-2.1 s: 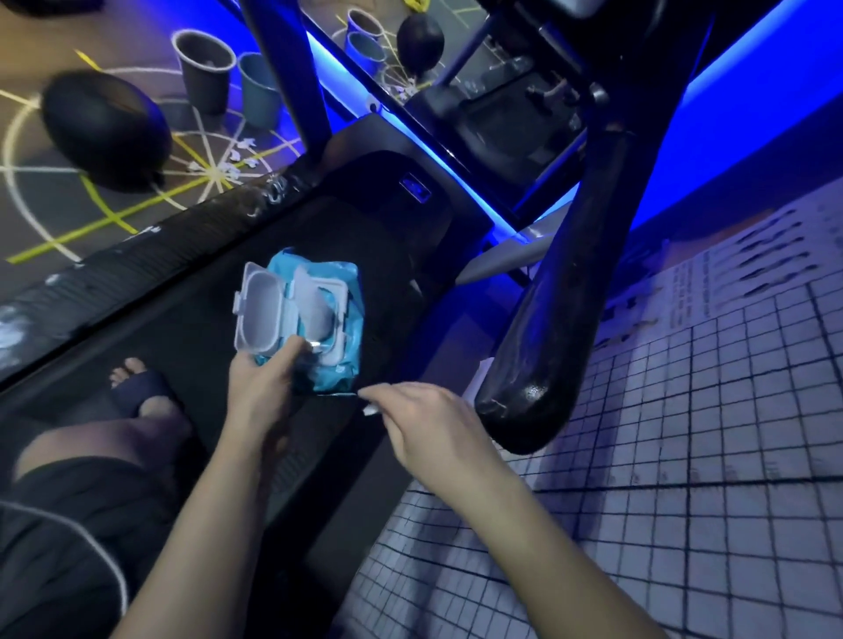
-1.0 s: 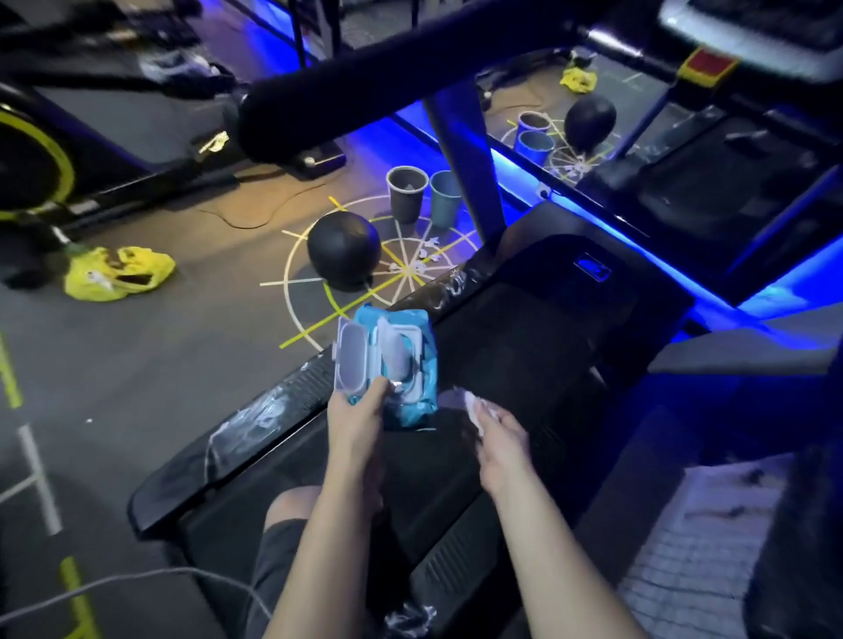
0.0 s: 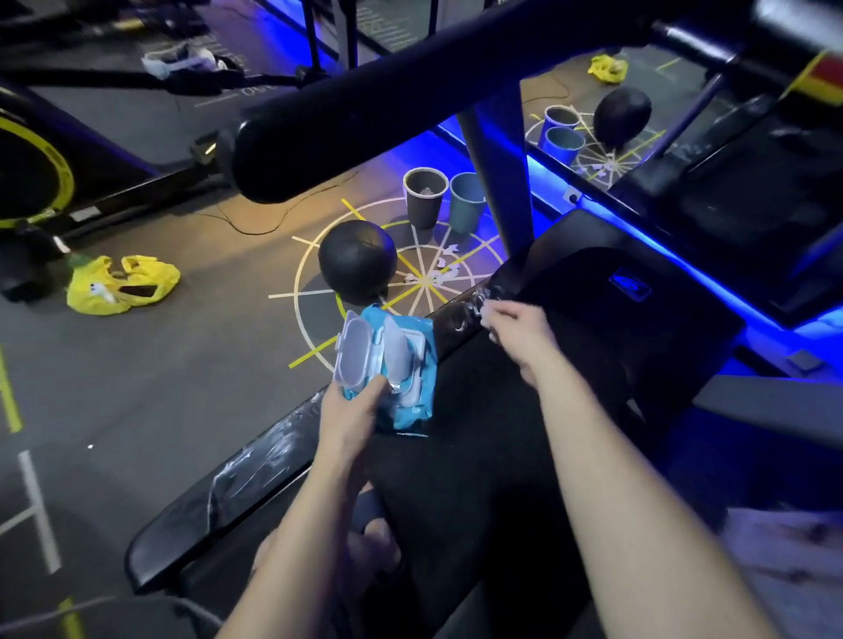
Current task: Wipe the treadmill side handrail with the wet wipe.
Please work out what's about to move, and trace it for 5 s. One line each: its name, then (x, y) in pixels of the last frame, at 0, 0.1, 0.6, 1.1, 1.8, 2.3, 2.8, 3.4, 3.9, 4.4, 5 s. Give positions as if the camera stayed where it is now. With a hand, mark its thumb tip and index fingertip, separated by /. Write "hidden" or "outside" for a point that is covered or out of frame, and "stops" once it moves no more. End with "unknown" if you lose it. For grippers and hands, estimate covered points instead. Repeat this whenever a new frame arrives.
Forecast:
blue wet wipe pack with flip lid: (396, 368) (416, 387) (524, 624) outside outside (673, 580) (739, 572) (718, 580) (688, 580) (698, 623) (683, 604)
white wet wipe: (398, 350) (416, 367) (546, 607) outside outside outside outside outside outside outside outside
left hand: (390, 388)/(383, 371) (411, 408)/(406, 391) outside/(496, 597) outside outside (660, 594)/(642, 579) (728, 587)/(698, 566) (722, 604)/(671, 551) (671, 591)/(649, 555) outside/(657, 600) (685, 626)/(643, 569)
right hand: (479, 312)/(479, 307) (489, 348)/(488, 344) (539, 638)/(548, 592) outside outside outside outside outside outside outside outside

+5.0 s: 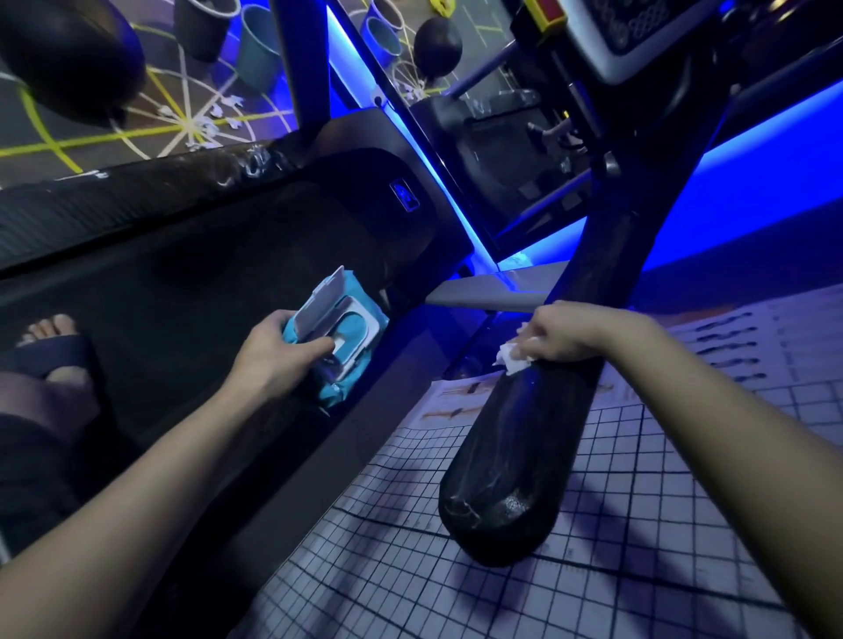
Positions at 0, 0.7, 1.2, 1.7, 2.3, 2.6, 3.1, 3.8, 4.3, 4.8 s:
blue wet wipe pack with flip lid: (344, 337) (378, 330) (383, 338) (380, 361) (379, 371) (373, 385) (354, 391) (363, 397) (350, 400) (369, 400)
white wet wipe: (514, 354) (467, 434) (493, 363) (438, 466) (451, 448) (361, 593) (389, 502) (430, 466) (352, 571) (505, 449)
left hand: (337, 342)/(323, 323) (361, 341)/(354, 321) (375, 350)/(363, 328) (373, 373)/(360, 350) (374, 380)/(360, 359) (366, 396)/(350, 371) (344, 405)/(333, 380) (358, 406)/(339, 383) (338, 414)/(330, 384) (359, 417)/(350, 386)
right hand: (510, 351)/(521, 354) (467, 434)/(483, 444) (490, 354)/(509, 376) (441, 462)/(464, 506) (461, 436)/(469, 469) (389, 584)/(378, 608) (433, 464)/(411, 445) (421, 500)/(433, 489) (320, 533)/(351, 531) (476, 443)/(482, 436)

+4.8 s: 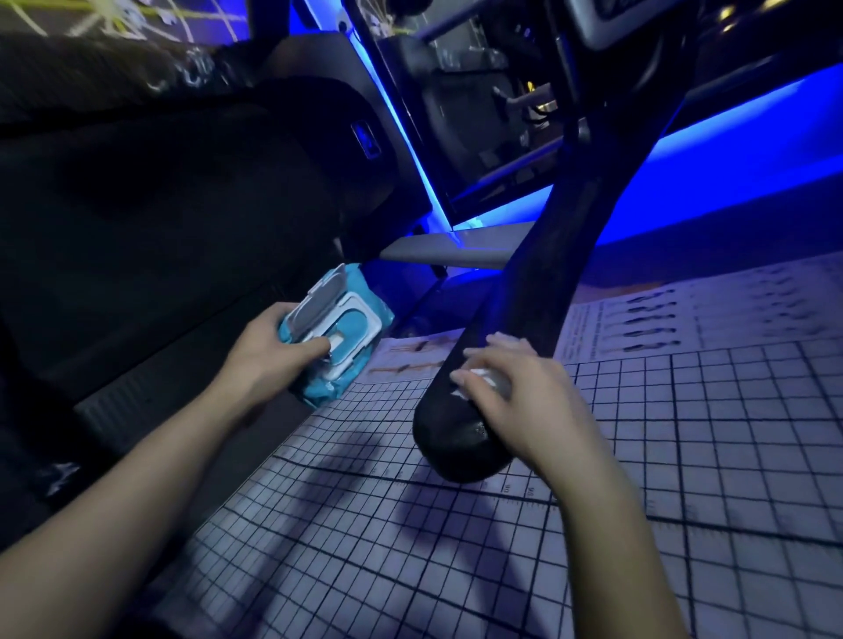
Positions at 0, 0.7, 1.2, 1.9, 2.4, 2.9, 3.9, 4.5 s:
blue wet wipe pack with flip lid: (342, 332) (338, 332) (346, 325) (398, 265) (418, 249) (422, 245) (431, 284) (400, 267)
white wet wipe: (482, 379) (396, 407) (452, 332) (547, 248) (526, 295) (513, 248) (410, 457) (530, 286)
left hand: (333, 346)/(321, 317) (329, 342)/(316, 319) (337, 342)/(326, 312) (396, 279)/(373, 256) (406, 258)/(395, 239) (410, 248)/(400, 228) (415, 297)/(404, 284) (388, 274)/(374, 257)
right hand: (457, 372)/(460, 368) (414, 377)/(417, 368) (448, 336)/(455, 337) (575, 225)/(561, 231) (517, 285)/(509, 292) (510, 235)/(509, 242) (410, 445)/(405, 444) (546, 253)/(532, 261)

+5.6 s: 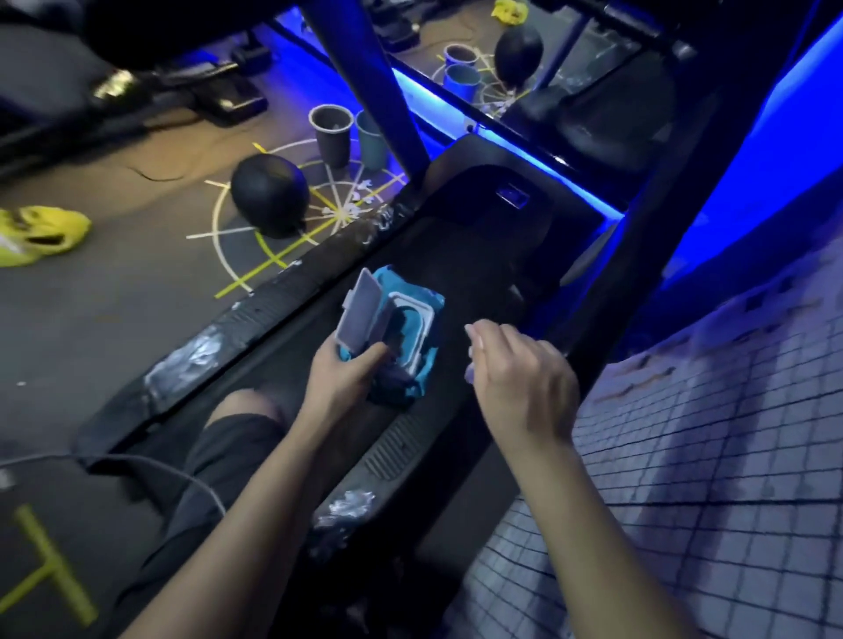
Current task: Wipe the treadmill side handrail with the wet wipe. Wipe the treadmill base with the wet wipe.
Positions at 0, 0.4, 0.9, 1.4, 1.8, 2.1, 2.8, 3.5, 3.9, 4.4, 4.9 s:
blue wet wipe pack with flip lid: (400, 333) (423, 320) (404, 313) (350, 326) (318, 324) (329, 339) (317, 332) (233, 442) (216, 455) (277, 454) (314, 456)
white wet wipe: (472, 366) (470, 364) (468, 354) (499, 329) (510, 362) (479, 371) (394, 396) (266, 559) (262, 529) (272, 548) (341, 529)
left hand: (398, 353)/(387, 336) (414, 338)/(405, 332) (388, 326)/(390, 320) (334, 337)/(344, 327) (302, 330)/(317, 322) (310, 342)/(320, 335) (289, 341)/(310, 333) (203, 459)/(232, 447) (186, 473)/(208, 458) (259, 461)/(270, 466) (299, 463)/(312, 463)
right hand: (482, 324)/(483, 344) (481, 330)/(480, 338) (457, 332)/(473, 329) (510, 334)/(496, 308) (535, 386)/(510, 355) (478, 455)/(452, 420) (398, 398)/(409, 384) (269, 564)/(275, 544) (276, 525)/(276, 514) (271, 552)/(285, 545) (342, 532)/(348, 529)

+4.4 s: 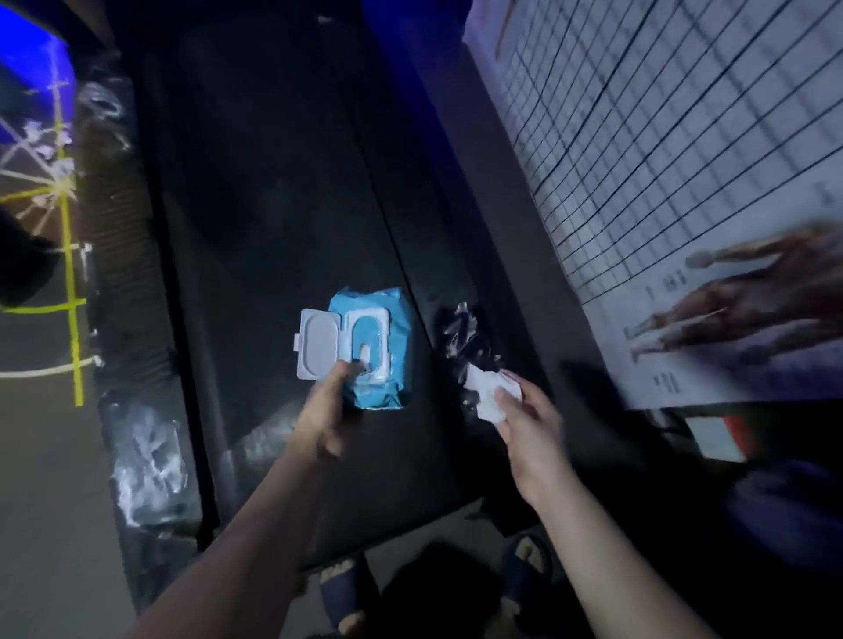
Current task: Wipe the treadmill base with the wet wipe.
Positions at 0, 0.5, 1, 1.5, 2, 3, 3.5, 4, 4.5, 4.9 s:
blue wet wipe pack with flip lid: (367, 347) (386, 340) (391, 314) (389, 318) (395, 317) stops
white wet wipe: (491, 393) (489, 336) (486, 291) (486, 308) (472, 302) (477, 303) (475, 322) (476, 304) (466, 319) (477, 354)
left hand: (362, 373)/(378, 365) (384, 359)/(391, 349) (387, 329)/(393, 320) (388, 332)/(392, 322) (391, 334)/(394, 318) (395, 333)/(400, 325) (396, 338)/(401, 322) (397, 338)/(398, 318) stops
right hand: (495, 397)/(498, 374) (494, 336)/(495, 327) (494, 288)/(490, 282) (491, 305)/(481, 302) (475, 302)/(467, 295) (486, 300)/(475, 292) (469, 324)/(465, 321) (482, 302)/(473, 296) (470, 320)/(459, 319) (478, 356)/(470, 354)

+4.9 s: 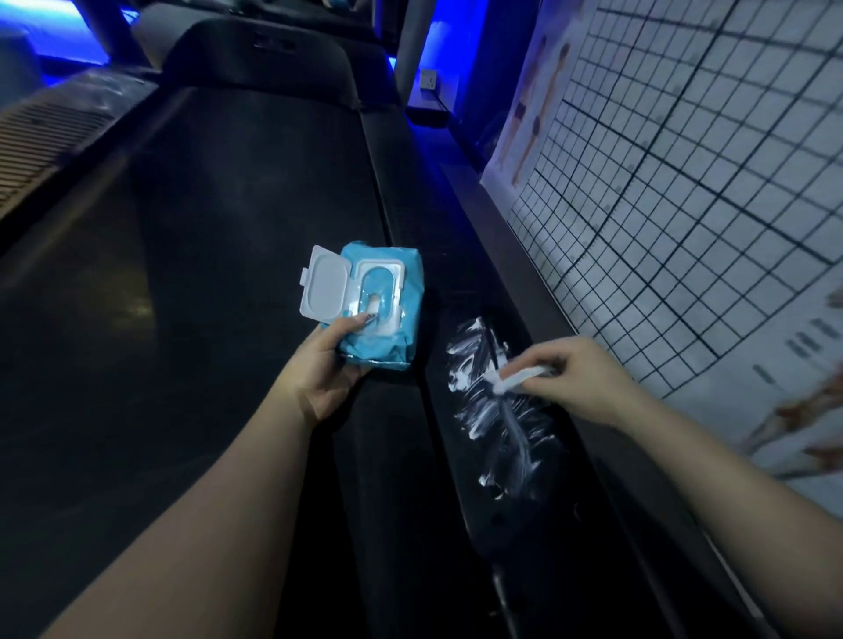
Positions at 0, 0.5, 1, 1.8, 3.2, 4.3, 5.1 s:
white wet wipe: (514, 378) (491, 322) (505, 346) (492, 299) (472, 306) (490, 314) (467, 307)
right hand: (514, 387)/(502, 375) (499, 320)/(482, 311) (503, 349)/(484, 347) (494, 305)/(488, 287) (486, 309)/(473, 296) (492, 305)/(480, 295) (484, 308)/(467, 293)

